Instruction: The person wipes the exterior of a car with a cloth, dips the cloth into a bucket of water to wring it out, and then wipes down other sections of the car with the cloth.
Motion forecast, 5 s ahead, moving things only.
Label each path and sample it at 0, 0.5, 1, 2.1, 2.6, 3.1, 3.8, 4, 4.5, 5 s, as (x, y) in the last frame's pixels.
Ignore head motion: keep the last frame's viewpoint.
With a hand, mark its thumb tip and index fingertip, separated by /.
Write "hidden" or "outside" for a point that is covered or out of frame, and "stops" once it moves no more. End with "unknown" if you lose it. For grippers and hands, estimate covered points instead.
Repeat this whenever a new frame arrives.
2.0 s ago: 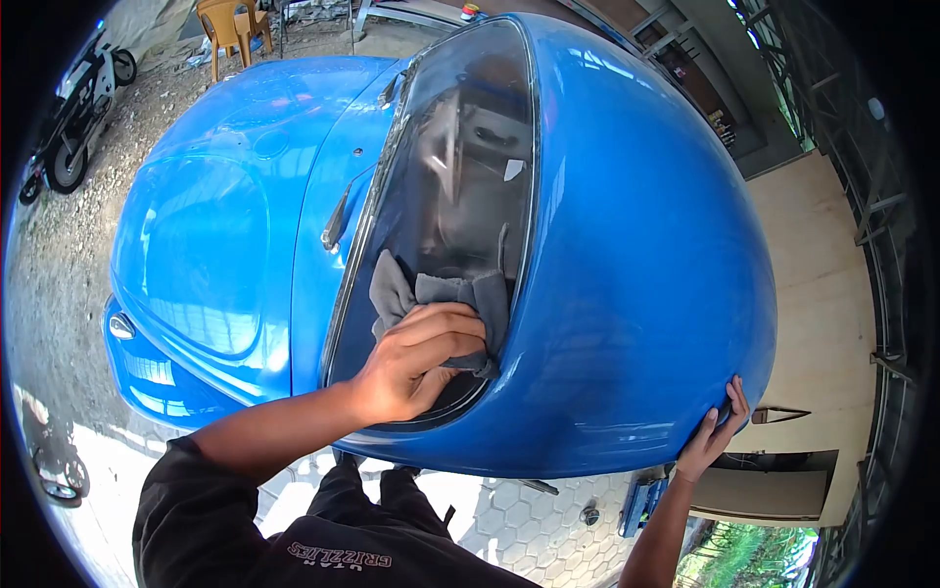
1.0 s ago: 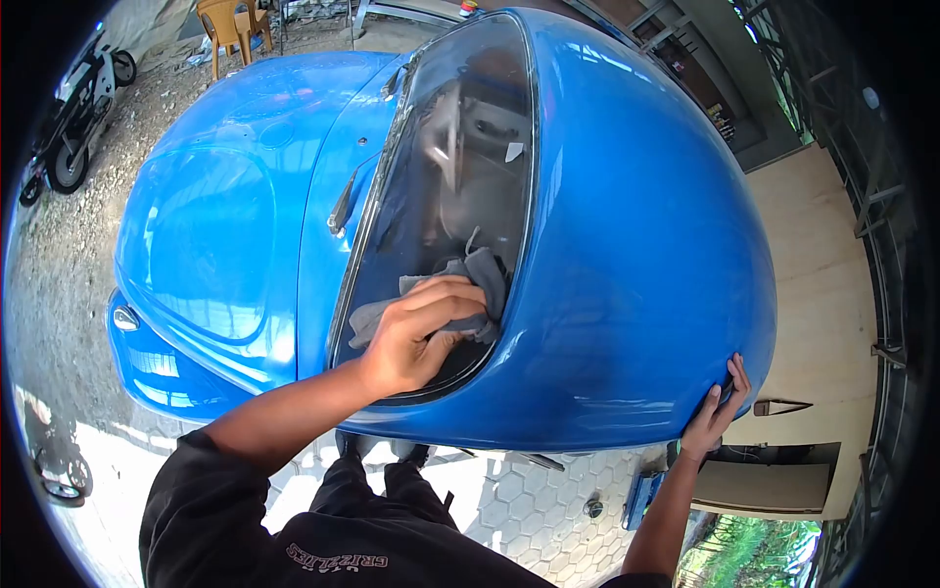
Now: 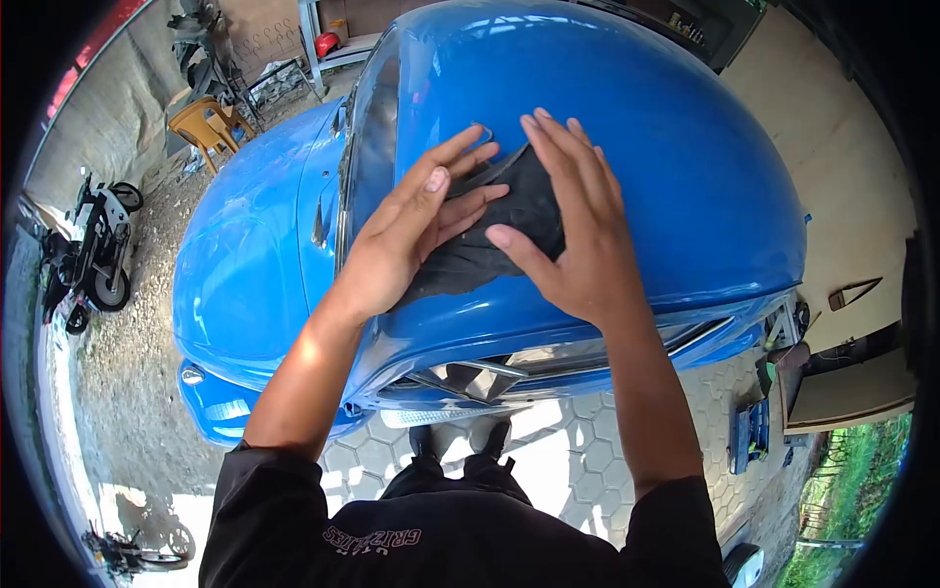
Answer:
dark grey cloth: (492, 228) (540, 272) (800, 244) hidden hidden (792, 183) (638, 44) (572, 78) (649, 419) (629, 419)
left hand: (434, 168)/(475, 139) (343, 324)/(343, 290) (448, 291)/(409, 237) unknown
right hand: (508, 229)/(532, 141) (542, 293)/(535, 236) (794, 232)/(800, 246) unknown

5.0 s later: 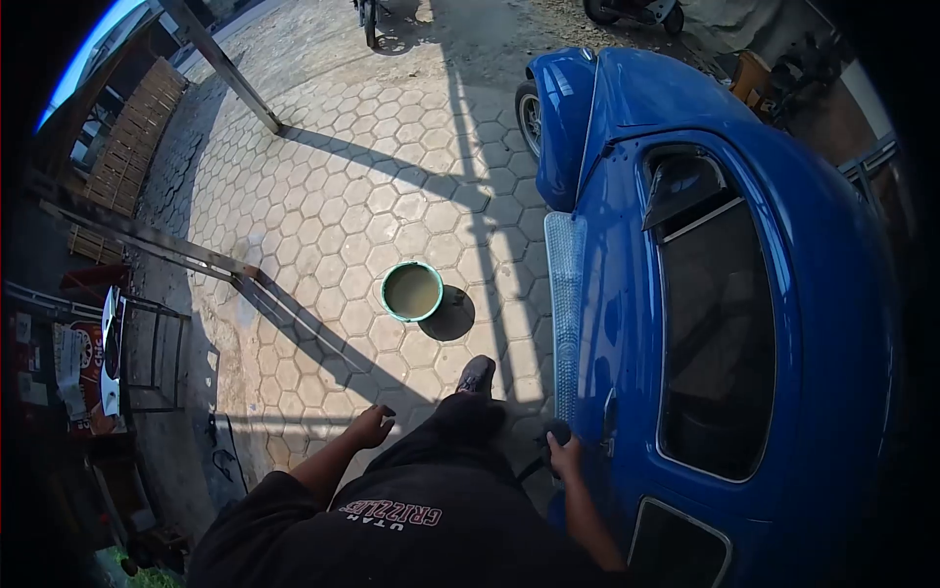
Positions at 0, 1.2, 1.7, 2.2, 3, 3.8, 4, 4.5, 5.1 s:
dark grey cloth: (558, 435) (393, 285) (416, 286) (410, 292) (402, 293) (399, 286) (392, 280) (396, 274) (391, 265)
left hand: (393, 422)/(392, 413) (346, 334)/(352, 330) (379, 311)/(382, 309) (383, 313)/(385, 313) (382, 318)/(385, 317) (308, 353)/(310, 356) (297, 364)/(299, 367) (290, 344)/(294, 347) (283, 354)/(286, 357)
right hand: (548, 432)/(555, 429) (398, 294)/(399, 280) (412, 298)/(419, 280) (406, 287)/(417, 288) (397, 296)/(412, 292) (398, 280)/(402, 285) (392, 270)/(394, 276) (390, 274)/(392, 273) (384, 265)/(387, 263)

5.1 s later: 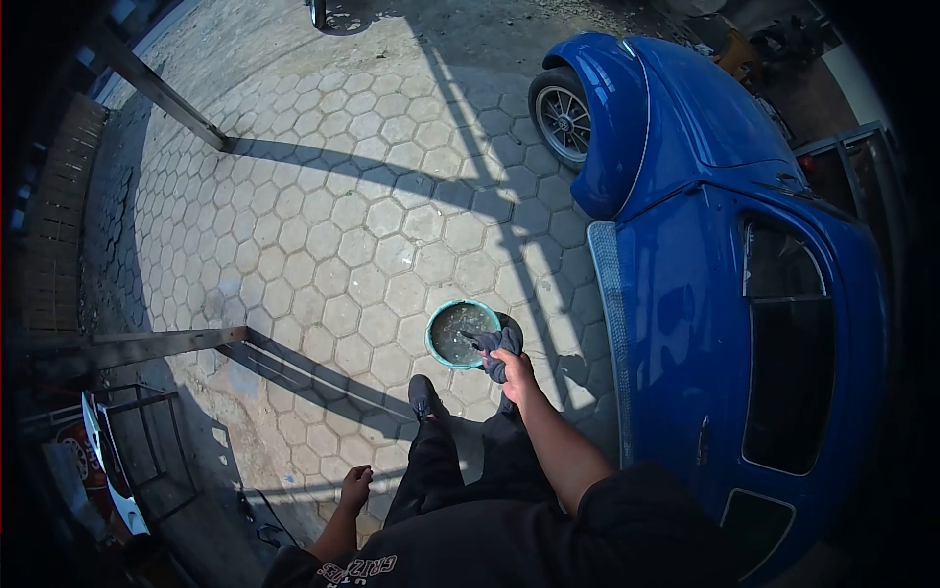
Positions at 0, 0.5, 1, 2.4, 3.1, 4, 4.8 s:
dark grey cloth: (498, 350) (497, 349) (507, 349) (505, 353) (511, 322) (512, 351) (532, 343)
left hand: (370, 469)/(369, 467) (367, 472)/(367, 469) (356, 447)/(356, 444) (528, 359)/(527, 344) (547, 333)/(529, 341) (557, 353)/(553, 354) (571, 351)/(531, 360)
right hand: (491, 352)/(488, 345) (495, 340)/(494, 332) (497, 340)/(502, 327) (476, 376)/(488, 352) (469, 330)/(486, 323) (480, 346)/(498, 333) (490, 340)/(516, 330)

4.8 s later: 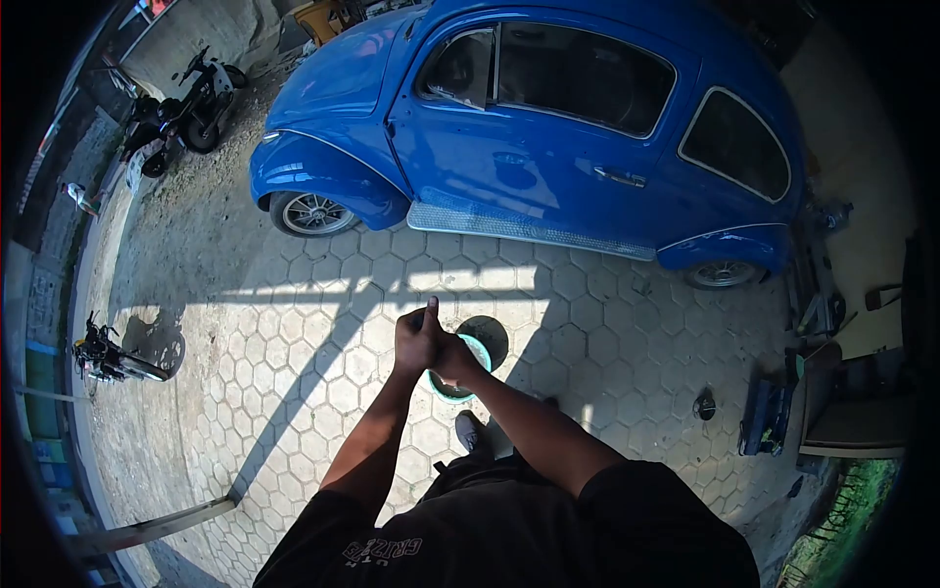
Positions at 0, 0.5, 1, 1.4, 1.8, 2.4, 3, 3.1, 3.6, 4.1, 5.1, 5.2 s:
dark grey cloth: (426, 326) (421, 334) (424, 335) (428, 335) (416, 345) (501, 332) (678, 343) (686, 342) (699, 324) (696, 237) (738, 162) (742, 160)
left hand: (434, 300)/(435, 332) (421, 302)/(425, 336) (422, 306)/(429, 329) (433, 330)/(436, 326) (415, 334)/(413, 338) (480, 327)/(481, 321) (693, 324)/(687, 315) (696, 315)/(692, 310) (707, 271)/(705, 272) (660, 177)/(663, 181) (699, 137)/(691, 131) (718, 154)/(714, 141)
right hand: (416, 357)/(420, 333) (419, 361)/(421, 339) (416, 354)/(417, 333) (424, 359)/(436, 319) (543, 344)/(541, 339) (661, 446)/(659, 443) (668, 360)/(678, 343) (684, 370)/(695, 353) (701, 368)/(709, 358) (729, 288)/(733, 285) (769, 164)/(765, 168) (756, 152)/(754, 156)

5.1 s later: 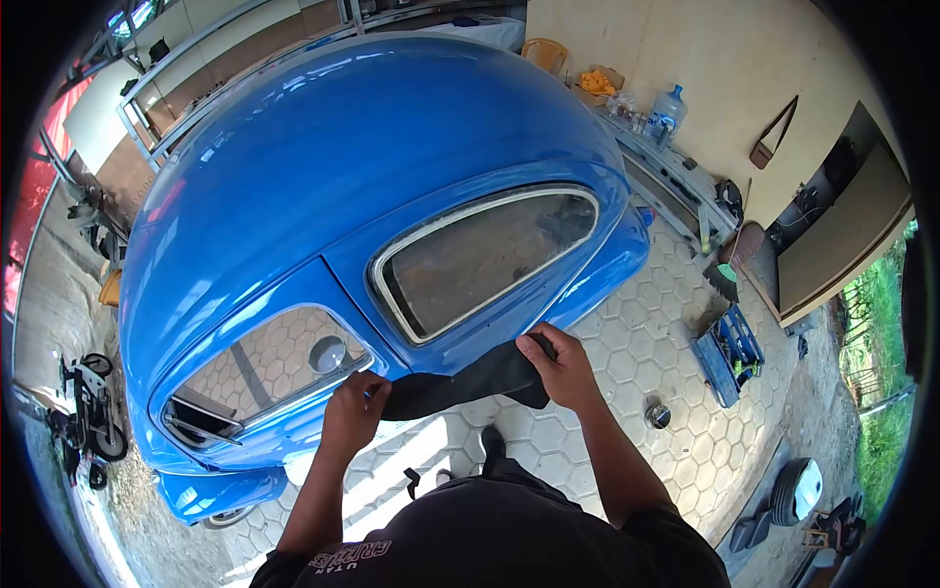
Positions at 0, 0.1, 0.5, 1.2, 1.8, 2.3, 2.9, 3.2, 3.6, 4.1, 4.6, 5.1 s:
dark grey cloth: (467, 384) (471, 378) (481, 363) (408, 341) (374, 314) (425, 375) (457, 378) (452, 356) (402, 336) (351, 208) (560, 147) (397, 188)
left hand: (396, 393)/(385, 382) (432, 398)/(421, 373) (457, 382)/(451, 360) (354, 364)/(369, 341) (362, 347)/(339, 285) (403, 389)/(394, 365) (440, 387)/(446, 376) (417, 363)/(395, 345) (362, 339)/(360, 322) (238, 266)/(225, 235) (242, 267)/(214, 232) (270, 227)/(251, 200)
right hand: (519, 342)/(518, 343) (483, 356)/(486, 351) (501, 375)/(487, 328) (447, 345)/(442, 327) (396, 317)/(397, 302) (459, 377)/(450, 343) (490, 357)/(501, 367) (505, 339)/(512, 323) (449, 295)/(444, 275) (320, 266)/(307, 212) (546, 135)/(558, 128) (349, 237)/(343, 192)

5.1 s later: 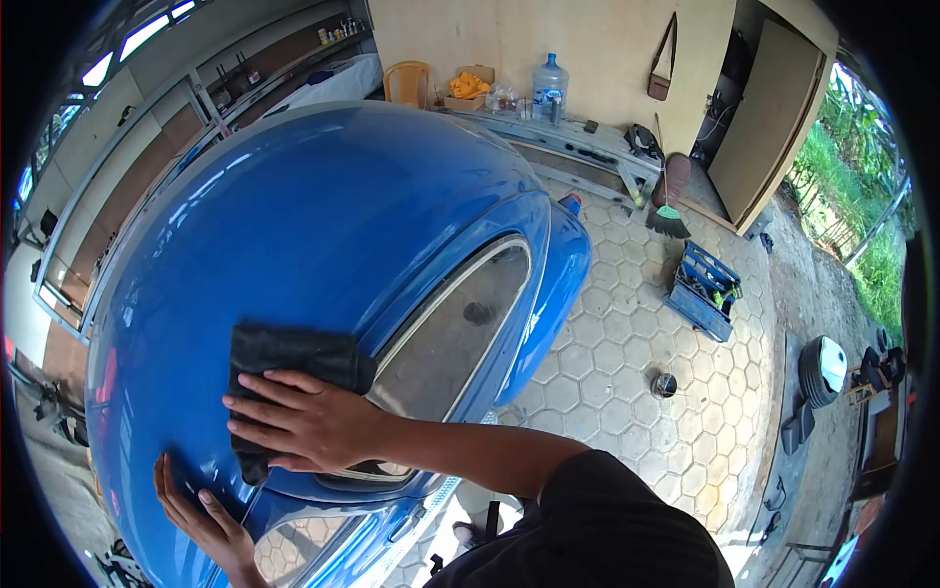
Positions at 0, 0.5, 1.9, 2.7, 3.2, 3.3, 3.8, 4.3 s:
dark grey cloth: (291, 379) (497, 186) (490, 342) (528, 289) (514, 233) (498, 238) (320, 457) (399, 500)
left hand: (196, 493)/(163, 460) (216, 479)/(177, 452) unknown
right hand: (274, 464)/(238, 419) (499, 179)/(493, 170) (476, 340)/(486, 320) (508, 300)/(516, 284) (495, 237)/(515, 213) (475, 241)/(499, 212) (294, 494)/(296, 440) (383, 513)/(388, 482)

